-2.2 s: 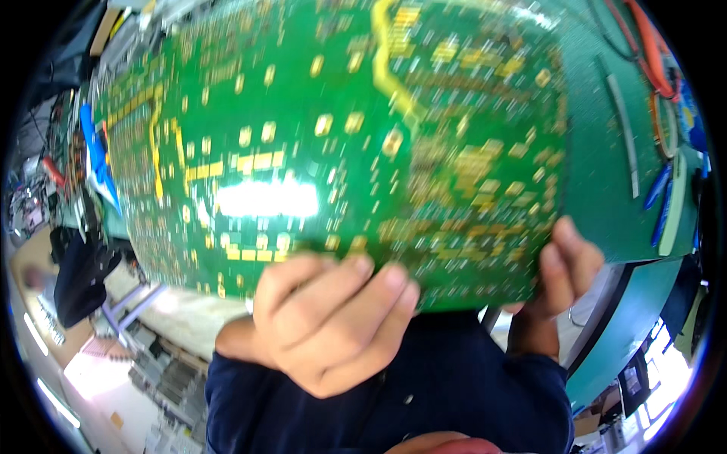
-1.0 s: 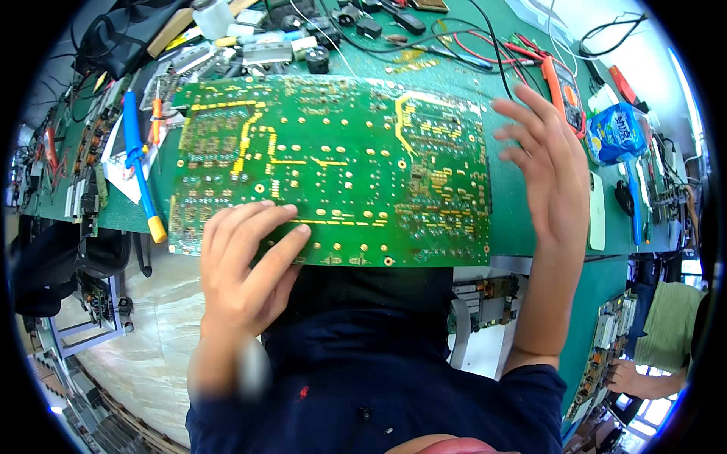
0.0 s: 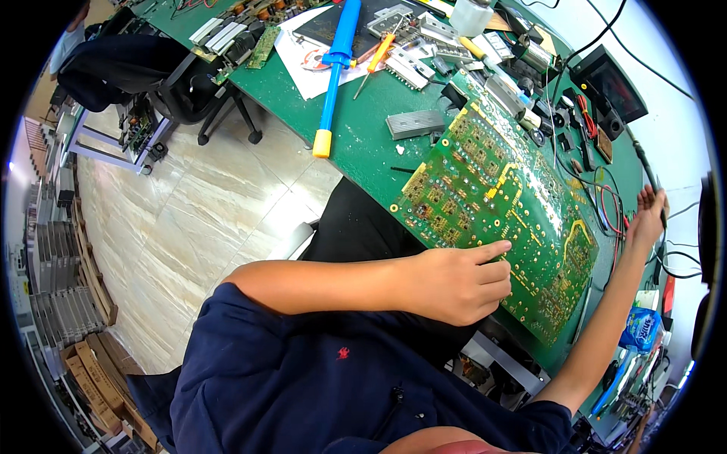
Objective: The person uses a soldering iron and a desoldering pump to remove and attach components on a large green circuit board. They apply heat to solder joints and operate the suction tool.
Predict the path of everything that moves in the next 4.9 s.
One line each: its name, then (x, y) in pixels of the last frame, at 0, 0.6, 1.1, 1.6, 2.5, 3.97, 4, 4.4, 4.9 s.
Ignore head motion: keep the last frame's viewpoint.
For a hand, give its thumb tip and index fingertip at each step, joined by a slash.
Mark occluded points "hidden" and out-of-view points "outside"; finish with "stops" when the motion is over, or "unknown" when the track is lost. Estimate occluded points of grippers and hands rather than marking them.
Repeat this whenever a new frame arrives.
black-handled soldering iron: (652, 182) (649, 233) (650, 286) (649, 288) (626, 291) (612, 258) (611, 258) (612, 264) (612, 267)
thin silver solder wire: (554, 142) (554, 142) (541, 143) (575, 155) (578, 224) (583, 236) stops
left hand: (479, 301)/(481, 289) (558, 143)/(564, 146) (537, 135)/(541, 134) (577, 162)/(575, 160) (572, 203)/(577, 211) (579, 220)/(586, 222) (580, 222)/(587, 224) (575, 216)/(586, 224) (571, 220)/(581, 228)
right hand: (659, 192)/(656, 187) (656, 255)/(653, 243) (655, 307)/(652, 287) (659, 318)/(652, 292) (645, 315)/(640, 282) (641, 256)/(633, 253) (641, 256)/(633, 253) (645, 270)/(633, 264) (646, 268)/(633, 268)

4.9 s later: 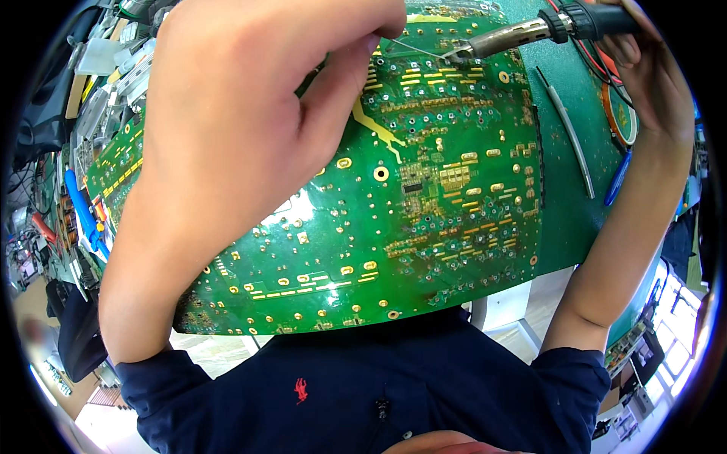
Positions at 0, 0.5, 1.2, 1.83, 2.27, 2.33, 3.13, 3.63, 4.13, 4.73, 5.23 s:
thin silver solder wire: (407, 47) (405, 46) (402, 51) (404, 50) (410, 38) (411, 38) (411, 38) (411, 35) (417, 35) (420, 35) (416, 39)
left hand: (341, 55)/(374, 41) (342, 58)/(370, 46) (350, 59)/(368, 47) (360, 56)/(377, 45) (377, 43)/(393, 32) (376, 43)/(391, 31) (360, 14)/(383, 2) (347, 10)/outside (352, 35)/(375, 28) (353, 32)/(377, 24) (362, 36)/(387, 26)

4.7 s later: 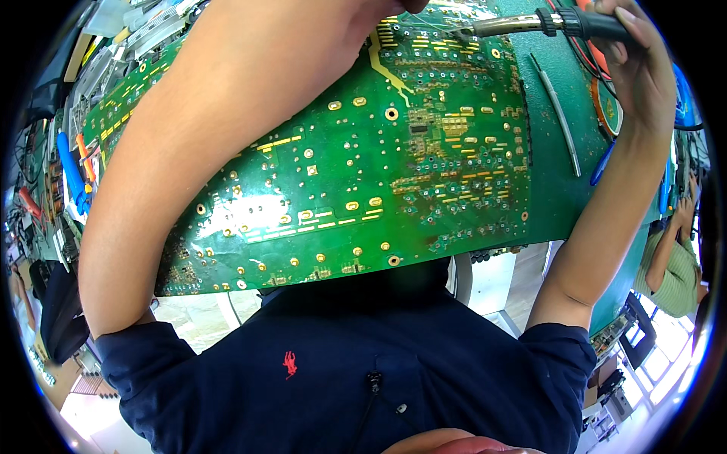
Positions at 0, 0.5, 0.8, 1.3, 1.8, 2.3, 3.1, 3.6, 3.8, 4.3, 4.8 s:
black-handled soldering iron: (563, 22) (563, 22) (559, 19) (562, 21) (560, 8) (562, 8) (556, 2) (546, 1) (564, 11) (553, 6) (551, 6)
thin silver solder wire: (423, 20) (420, 24) (421, 24) (412, 23) (418, 25) (418, 26) (415, 24) (403, 6) outside outside outside
blue desoldering pump with yellow cap: (75, 185) (75, 185) (75, 185) (75, 185) (75, 185) (75, 185) (75, 185) (75, 185) (75, 185) (94, 181) (93, 189)
left hand: (375, 0)/outside (383, 4)/outside (382, 1)/outside outside outside outside outside outside outside (67, 160)/(58, 166) (92, 176)/(93, 190)

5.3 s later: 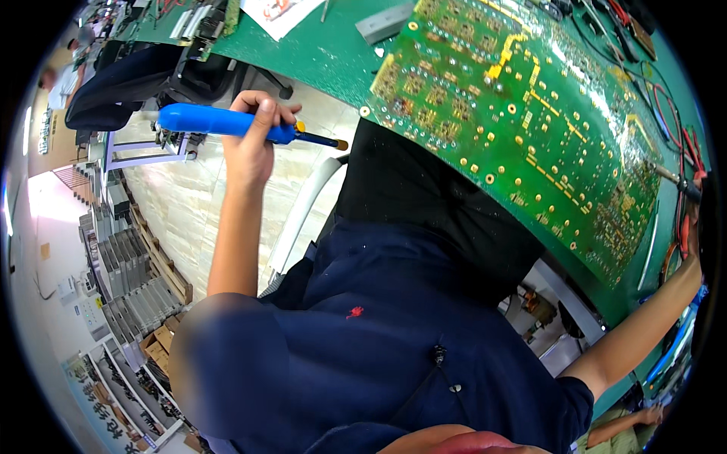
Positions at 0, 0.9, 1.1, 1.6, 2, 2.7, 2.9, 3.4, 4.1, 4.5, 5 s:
black-handled soldering iron: (687, 187) (686, 193) (686, 194) (682, 185) (679, 178) (678, 172) (676, 166) (671, 163) (655, 154) stops
blue desoldering pump with yellow cap: (256, 127) (303, 144) (272, 145) (185, 168) (108, 152) hidden hidden hidden hidden (687, 130) (693, 180)
left hand: (268, 96)/(273, 106) (305, 126)/(306, 131) (243, 140)/(225, 120) (157, 150)/(149, 110) (112, 129)/(119, 93) unknown

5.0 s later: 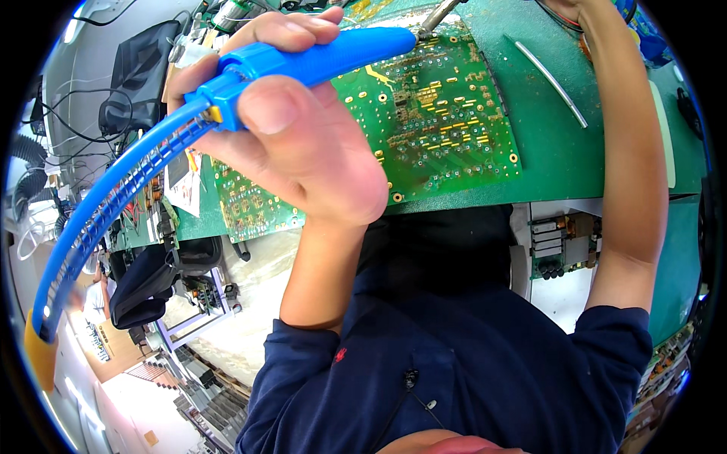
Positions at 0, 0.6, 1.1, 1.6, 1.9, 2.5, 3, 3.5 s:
black-handled soldering iron: (443, 10) (436, 18) (440, 22) outside outside outside outside outside
blue desoldering pump with yellow cap: (250, 79) (259, 87) (259, 88) (187, 181) (181, 197) (197, 192) (197, 200) (197, 207)
left hand: (192, 143)/(207, 52) (221, 137)/(242, 36) (231, 123)/(249, 45) (189, 214)/(169, 146) (164, 245)/(158, 184) (163, 245)/(173, 177) unknown

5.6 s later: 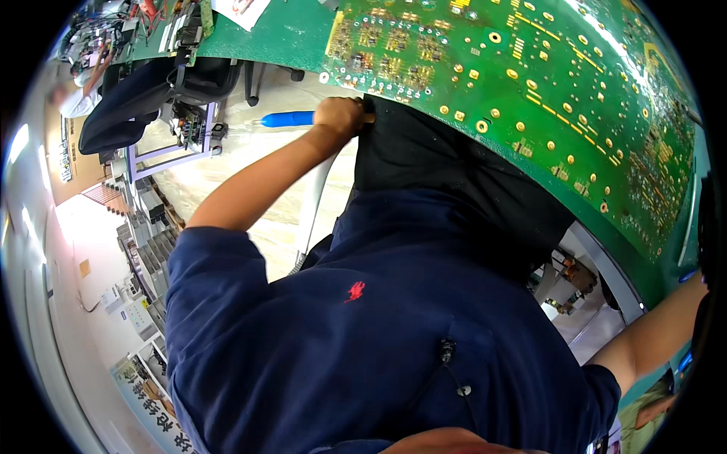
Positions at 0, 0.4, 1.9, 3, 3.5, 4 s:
blue desoldering pump with yellow cap: (324, 117) (248, 152) hidden hidden hidden outside
left hand: (352, 118)/(346, 111) (256, 177)/(249, 152) unknown

